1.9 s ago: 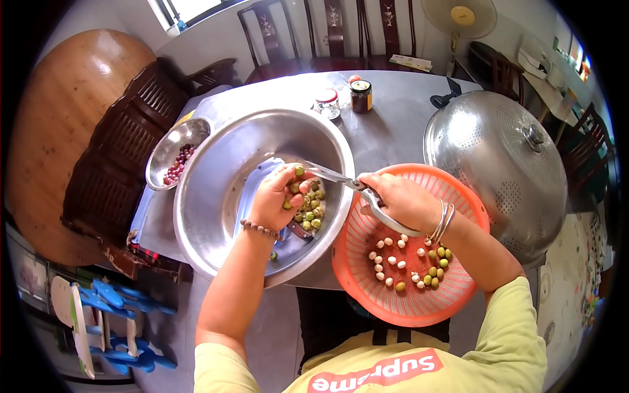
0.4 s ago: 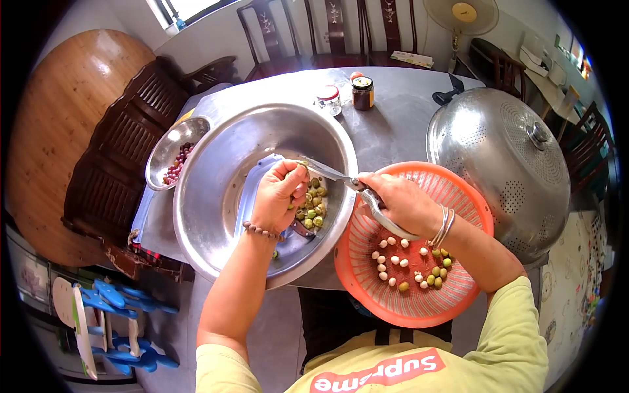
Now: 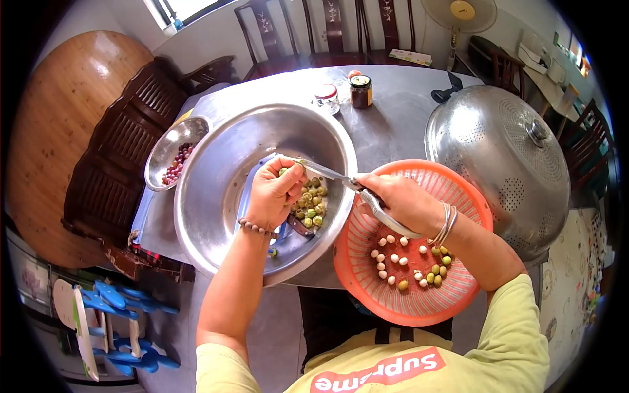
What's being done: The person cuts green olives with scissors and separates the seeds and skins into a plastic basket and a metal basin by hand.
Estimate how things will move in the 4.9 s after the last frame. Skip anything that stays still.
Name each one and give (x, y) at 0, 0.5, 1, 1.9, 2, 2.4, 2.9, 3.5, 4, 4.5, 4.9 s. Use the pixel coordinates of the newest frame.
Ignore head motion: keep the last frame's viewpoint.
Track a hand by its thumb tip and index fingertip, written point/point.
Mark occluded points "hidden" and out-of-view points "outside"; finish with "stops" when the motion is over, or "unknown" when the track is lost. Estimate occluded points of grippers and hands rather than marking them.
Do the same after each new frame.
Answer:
metal kitchen scissors: (355, 184) (356, 182) (356, 182) (356, 180) (360, 178) (366, 221) (357, 233) (349, 235) (344, 229) (342, 232) (343, 235)
green olive: (297, 162) (299, 160) (300, 160) (296, 154) (297, 152) (297, 204) (296, 214) (288, 213) (282, 209) stops
green olive: (283, 172) (282, 169) (284, 170) (282, 164) (282, 162) (286, 222) (279, 230) (274, 228) stops
left hand: (297, 167)/(296, 167) (296, 162)/(298, 161) (299, 166)/(297, 161) (298, 159)/(297, 156) (302, 157)/(298, 156) (303, 208)/(301, 206) (295, 221)/(290, 216) (284, 218)/(283, 214) (286, 214)/(283, 208) (284, 214)/(286, 207) (279, 215)/(283, 209)
right hand: (365, 202)/(359, 183) (361, 205)/(358, 183) (367, 200)/(360, 176) (365, 206)/(361, 181) (369, 206)/(365, 178) (378, 247)/(372, 216) (367, 255)/(361, 225) (357, 262)/(350, 239) (356, 250)/(346, 223) (355, 250)/(345, 226) (352, 259)/(344, 241)

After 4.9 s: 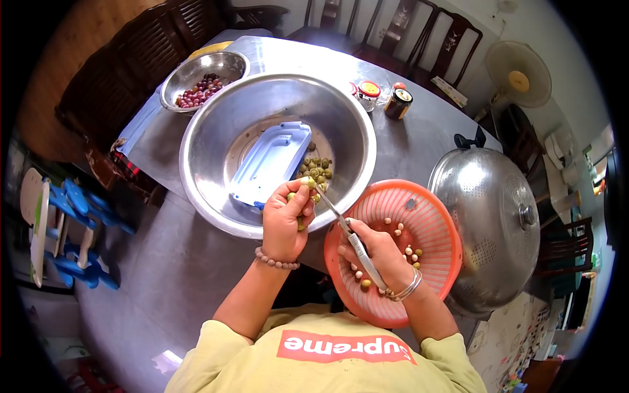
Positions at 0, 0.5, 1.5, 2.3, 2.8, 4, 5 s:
green olive: (308, 182) (306, 182) (309, 182) (315, 180) (309, 181) (311, 182) (294, 174)
left hand: (303, 186)/(307, 182) (300, 185)/(307, 181) (306, 186)/(305, 182) (308, 184)/(311, 177) (305, 186)/(308, 173) (303, 182)/(307, 176) (292, 173)/(290, 171)
right hand: (345, 248)/(344, 230) (344, 255)/(339, 236) (347, 248)/(353, 219) (345, 253)/(345, 236) (354, 243)/(357, 214) (344, 252)/(345, 231) (355, 246)/(358, 222)

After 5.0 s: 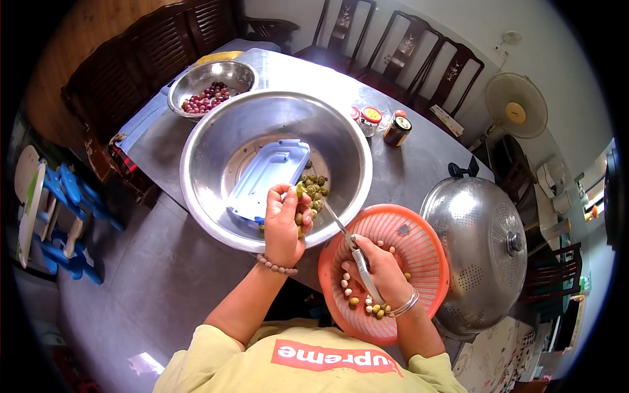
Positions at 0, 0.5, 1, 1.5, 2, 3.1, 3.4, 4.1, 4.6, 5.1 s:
metal kitchen scissors: (351, 242) (347, 245) (347, 244) (389, 225) (363, 236) (351, 238) (348, 241) (346, 237) (345, 241) (344, 242)
green olive: (297, 192) (311, 197) (278, 195) (355, 246) hidden hidden hidden hidden hidden hidden
green olive: (291, 206) (291, 204) (291, 214) (300, 209) (309, 204) (311, 198) (311, 197) (314, 198) (314, 202) (310, 198)
left hand: (294, 191)/(293, 189) (305, 197)/(302, 194) (284, 191)/(284, 188) (345, 244)/(359, 233) (317, 214)/(319, 198) (304, 196)/(310, 188) (302, 197)/(308, 191) (309, 200)/(310, 200) (307, 200)/(307, 203) (303, 196)/(306, 196)
right hand: (349, 265)/(353, 242) (341, 268)/(345, 245) (342, 268)/(347, 245) (373, 246)/(378, 223) (354, 259)/(363, 235) (352, 260)/(357, 234) (352, 260)/(353, 236) (351, 258)/(353, 233) (349, 261)/(347, 240) (336, 266)/(338, 240)

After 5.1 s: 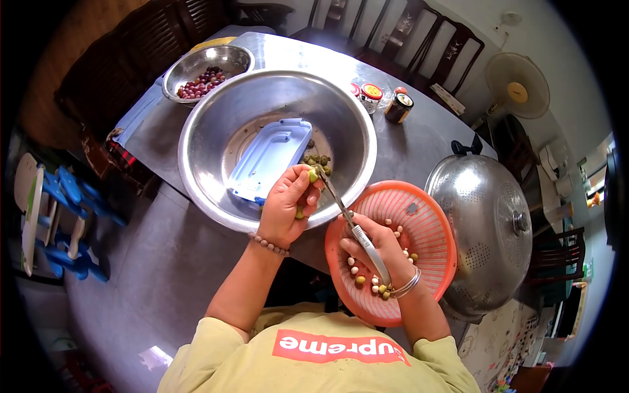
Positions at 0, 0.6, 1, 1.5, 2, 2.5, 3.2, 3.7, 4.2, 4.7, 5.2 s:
right hand: (343, 245)/(344, 218) (350, 237)/(354, 210) (354, 238)/(353, 215) (354, 240)/(353, 213) (355, 234)/(360, 210) (354, 234)/(359, 210) (352, 234)/(358, 210) (357, 236)/(354, 210) (354, 236)/(353, 211) (347, 241)/(349, 217) (341, 244)/(344, 219)

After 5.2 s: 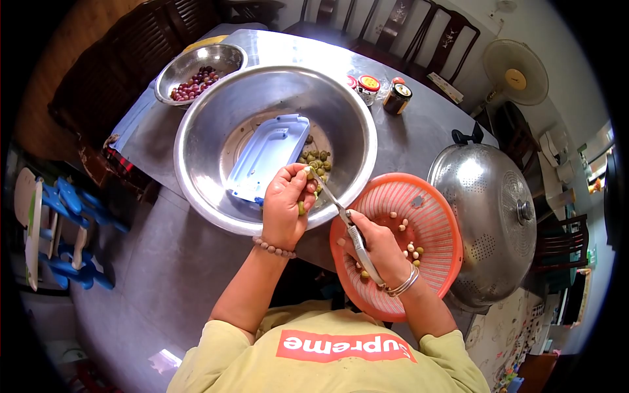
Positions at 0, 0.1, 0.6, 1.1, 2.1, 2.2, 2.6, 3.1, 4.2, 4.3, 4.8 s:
right hand: (345, 242)/(347, 216) (344, 241)/(347, 217) (341, 245)/(344, 220) (340, 245)/(343, 222) (341, 249)/(340, 229) (340, 249)/(337, 230) (343, 243)/(346, 214) stops

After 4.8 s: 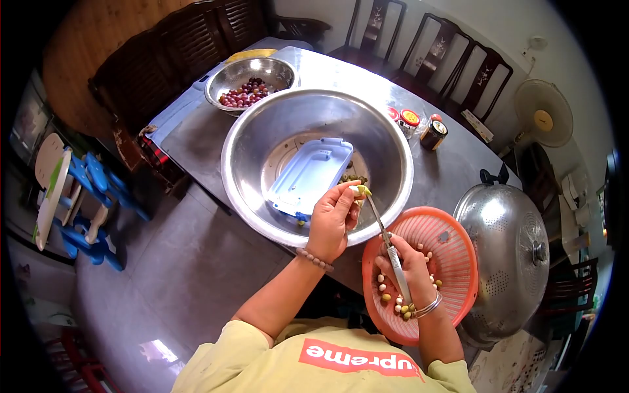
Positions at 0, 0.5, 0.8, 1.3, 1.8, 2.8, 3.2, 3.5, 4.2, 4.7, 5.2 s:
metal kitchen scissors: (387, 242) (384, 239) (389, 239) (423, 225) (413, 225) (388, 236) (387, 236) (386, 237) (384, 239) (383, 244) (387, 234)
green olive: hidden hidden hidden hidden (333, 198) (351, 194) (343, 193) (363, 199) (359, 198) (358, 198) (356, 194)
green olive: hidden hidden hidden hidden (329, 221) (337, 229) (338, 229) hidden hidden hidden (339, 229)
left hand: (350, 188)/(358, 184) (341, 187)/(350, 183) (341, 188)/(349, 182) (382, 227)/(389, 214) (333, 186)/(339, 186) (344, 191)/(353, 186) (344, 191)/(351, 191) (352, 197)/(361, 195) (352, 198)/(355, 198) (351, 198)/(352, 202) (346, 191)/(355, 189)
right hand: (377, 261)/(382, 242) (376, 263)/(386, 240) (382, 261)/(393, 235) (408, 243)/(420, 222) (398, 245)/(411, 225) (386, 254)/(392, 229) (382, 258)/(390, 231) (386, 255)/(391, 231) (383, 259)/(388, 235) (379, 265)/(382, 243) (383, 255)/(392, 229)

